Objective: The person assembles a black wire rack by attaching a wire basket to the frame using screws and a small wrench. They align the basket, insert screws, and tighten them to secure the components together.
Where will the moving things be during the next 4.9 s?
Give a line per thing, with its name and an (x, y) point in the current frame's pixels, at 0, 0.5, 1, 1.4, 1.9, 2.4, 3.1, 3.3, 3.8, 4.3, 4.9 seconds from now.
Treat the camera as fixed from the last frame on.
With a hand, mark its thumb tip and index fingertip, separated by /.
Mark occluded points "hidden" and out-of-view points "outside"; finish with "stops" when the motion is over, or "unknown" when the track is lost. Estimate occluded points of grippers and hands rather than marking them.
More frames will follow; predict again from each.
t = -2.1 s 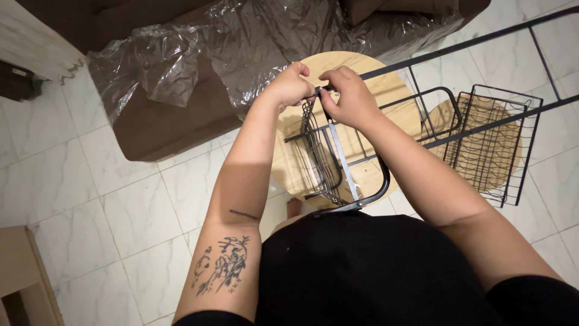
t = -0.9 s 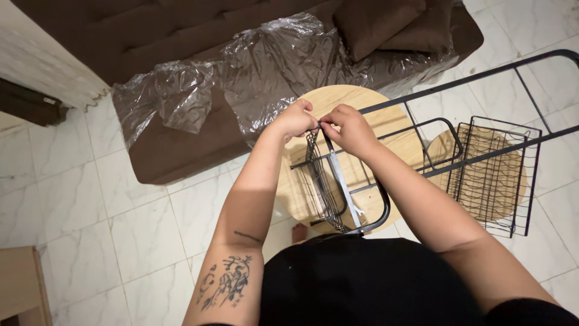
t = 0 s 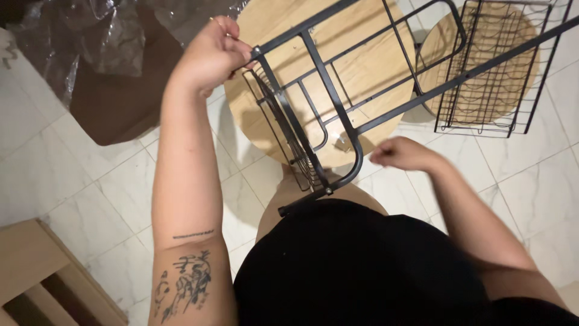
black metal rack frame with wire basket: (339, 104) (325, 98) (324, 88) (327, 77) (343, 93) (341, 86) (340, 86) (340, 84) (341, 88) (342, 94) (340, 96)
small silver wrench: (343, 143) (335, 135) (325, 118) (312, 96) (284, 50) (274, 41) (273, 35) (273, 35) (273, 39) (273, 47) (263, 51)
small silver screw: (257, 50) (240, 44) (247, 47) (244, 38) (257, 39) (258, 38) (259, 39) (260, 39) (259, 38) (262, 41) (254, 47)
left hand: (244, 55)/(239, 34) (228, 47)/(221, 30) (232, 54)/(227, 35) (229, 51)/(228, 25) (245, 47)/(241, 21) (249, 45)/(243, 20) (248, 44)/(243, 20) (249, 44)/(243, 20) (249, 47)/(245, 22) stops
right hand: (377, 163)/(373, 162) (340, 139)/(341, 137) (337, 135)/(339, 134) (366, 135)/(364, 131) (294, 57)/(290, 51) (282, 43)/(279, 41) (284, 30)/(283, 23) (286, 29)/(286, 21) (282, 33)/(288, 29) (282, 44)/(290, 41) (273, 63)/(273, 57)

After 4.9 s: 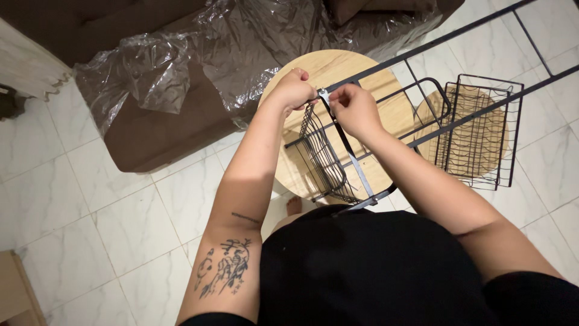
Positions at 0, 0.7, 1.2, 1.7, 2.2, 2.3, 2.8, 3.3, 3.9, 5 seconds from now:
small silver wrench: (325, 96) (327, 99) (326, 100) (322, 98) hidden hidden hidden (311, 90) (325, 94) (340, 105)
small silver screw: (321, 91) (324, 94) (323, 94) (322, 97) hidden hidden hidden hidden (329, 102) (332, 104)
left hand: (314, 95)/(310, 78) (314, 94)/(312, 84) (311, 93)/(309, 82) (303, 82)/(307, 82) (305, 83)/(310, 85) (307, 85)/(310, 85) (308, 109)/(308, 87) (313, 108)/(310, 92) (308, 110)/(303, 95) (310, 115)/(304, 97)
right hand: (334, 104)/(333, 100) (343, 118)/(331, 113) (347, 119)/(329, 111) (343, 118)/(332, 117) (322, 121)/(315, 114) (319, 121)/(314, 113) (317, 116)/(307, 106) (308, 98)/(315, 92) (317, 82)/(320, 81) (343, 111)/(359, 114)

